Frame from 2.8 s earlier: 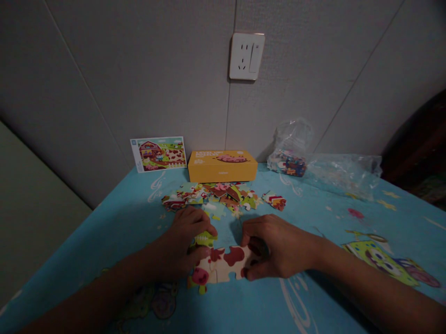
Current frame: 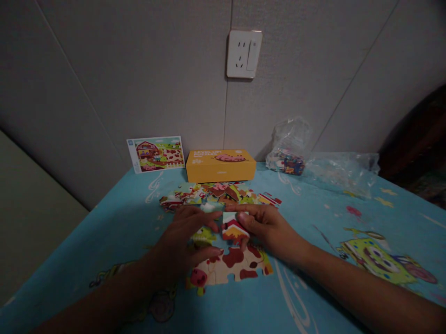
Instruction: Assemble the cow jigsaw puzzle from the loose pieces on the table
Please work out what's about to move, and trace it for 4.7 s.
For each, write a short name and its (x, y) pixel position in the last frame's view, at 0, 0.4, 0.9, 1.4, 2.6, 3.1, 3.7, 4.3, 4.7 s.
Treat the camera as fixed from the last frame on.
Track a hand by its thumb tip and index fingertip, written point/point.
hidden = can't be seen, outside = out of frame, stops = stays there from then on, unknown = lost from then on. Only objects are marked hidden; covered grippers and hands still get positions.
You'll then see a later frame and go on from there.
barn roof peak puzzle piece: (235, 228) (229, 237) (227, 234) (226, 233) (226, 233) (239, 201) hidden hidden hidden
left hand: (216, 247)/(221, 216) (216, 246)/(226, 218) (215, 244)/(218, 222) (215, 243)/(218, 221) (216, 243)/(215, 221) (206, 231)/(212, 216) (200, 224)/(207, 214) stops
right hand: (235, 216)/(218, 213) (231, 223)/(213, 221) (229, 256)/(216, 220) (228, 252)/(216, 222) (232, 249)/(220, 219) (242, 210)/(240, 195) (250, 196)/(249, 184) (244, 207)/(244, 202) (246, 201)/(246, 200)

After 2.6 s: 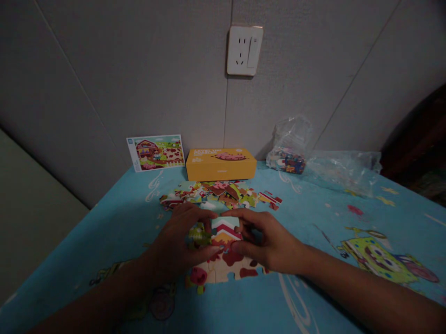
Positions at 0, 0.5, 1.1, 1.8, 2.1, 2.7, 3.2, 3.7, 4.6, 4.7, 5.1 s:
barn roof peak puzzle piece: (226, 231) (239, 200) hidden hidden hidden hidden hidden hidden hidden hidden hidden
left hand: (216, 241)/(215, 220) (206, 230)/(212, 214) (200, 223)/(207, 212) (200, 222)/(205, 212) (199, 221)/(204, 213) (201, 224)/(207, 218) (185, 206)/(172, 187) (180, 204)/(169, 190) (186, 200)/(185, 199) (185, 199)/(184, 199) (183, 195)/(182, 194)
right hand: (232, 247)/(219, 218) (242, 209)/(240, 193) (250, 194)/(250, 182) (244, 205)/(245, 201) (246, 200)/(246, 199) (239, 211)/(233, 201) (239, 216)/(242, 214) (245, 203)/(246, 198) (241, 207)/(243, 204) stops

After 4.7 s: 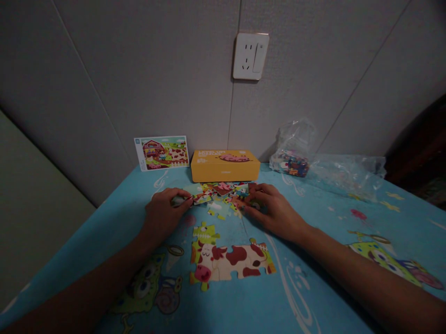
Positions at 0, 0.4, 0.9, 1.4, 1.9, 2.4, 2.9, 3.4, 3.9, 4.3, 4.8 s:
pale blue sky puzzle piece: (197, 196) (197, 188) (222, 207) stops
red barn door puzzle piece: hidden hidden hidden hidden hidden hidden hidden (195, 198) (195, 188) (222, 221) hidden
left hand: (190, 199)/(189, 199) (188, 195)/(188, 194) (189, 195)/(187, 193) (208, 222)/(212, 216) (216, 251)/(222, 225) (214, 262)/(226, 238) (213, 275)/(229, 257) (194, 206)/(191, 190) (190, 195)/(195, 189) (208, 217)/(219, 212) (190, 206)/(180, 189)
right hand: (245, 207)/(247, 205) (246, 208)/(245, 207) (244, 213)/(240, 208) (240, 225)/(230, 216) (243, 214)/(236, 207) (248, 205)/(243, 193) (248, 202)/(245, 192) (261, 185)/(256, 183) (248, 197)/(243, 193) (237, 220)/(230, 219) (259, 190)/(254, 188)

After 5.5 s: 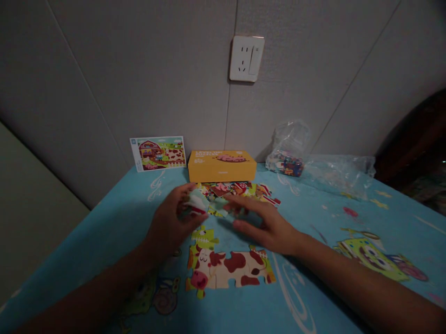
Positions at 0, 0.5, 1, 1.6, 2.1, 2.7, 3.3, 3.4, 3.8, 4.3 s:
left hand: (203, 214)/(194, 188) (188, 208)/(174, 187) (180, 189)/(165, 182) (193, 210)/(183, 185) (183, 205)/(177, 190) (175, 191)/(168, 183) (195, 195)/(195, 187) (191, 191)/(192, 187) (188, 197)/(196, 190) (192, 201)/(195, 191)
right hand: (238, 224)/(224, 199) (244, 199)/(240, 191) (243, 202)/(239, 190) (237, 217)/(227, 194) (240, 207)/(240, 188) (240, 206)/(240, 195) (237, 210)/(236, 196) (238, 209)/(236, 196) stops

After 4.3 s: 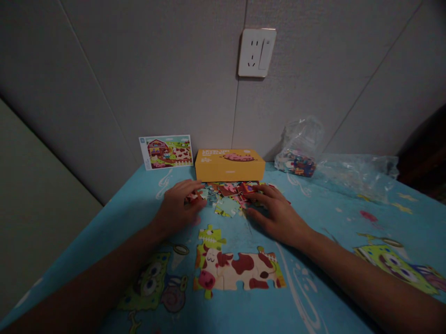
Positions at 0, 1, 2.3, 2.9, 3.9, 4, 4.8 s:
lime green puzzle piece with pink patch: hidden (200, 189) (233, 214) hidden hidden hidden hidden
left hand: (199, 200)/(202, 189) (194, 193)/(195, 197) (214, 217)/(222, 199) (189, 195)/(189, 190) (202, 200)/(199, 198) (201, 198)/(198, 199) (210, 204)/(204, 191)
right hand: (249, 209)/(245, 196) (250, 208)/(244, 197) (241, 214)/(240, 208) (245, 211)/(238, 207) (243, 212)/(237, 209) stops

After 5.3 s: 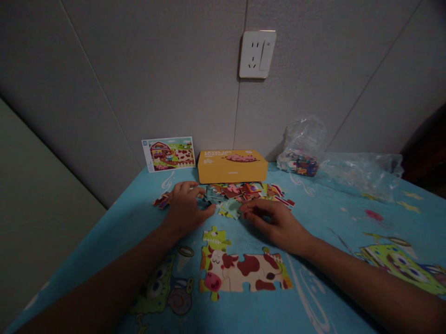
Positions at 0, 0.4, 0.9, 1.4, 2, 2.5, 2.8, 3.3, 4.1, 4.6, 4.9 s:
cow-spotted puzzle piece: hidden (203, 197) (214, 198) (229, 214) (239, 218) (245, 232) (242, 235) (239, 236) (239, 242) stops
left hand: (210, 205)/(205, 194) (210, 203)/(204, 190) (204, 193)/(204, 197) (217, 211)/(221, 206) (227, 228)/(225, 231) (225, 240)/(231, 243) (223, 234)/(228, 240) (224, 233)/(225, 242) (217, 234)/(230, 240) (219, 233)/(228, 243) (220, 237)/(232, 235)
right hand: (246, 215)/(239, 214) (247, 215)/(240, 214) (246, 214)/(240, 209) (244, 220)/(237, 208) (248, 215)/(244, 196) (245, 218)/(241, 212) (243, 226)/(240, 219) (242, 230)/(239, 229) (242, 241)/(235, 236) (242, 259)/(232, 235) (241, 257)/(231, 231)

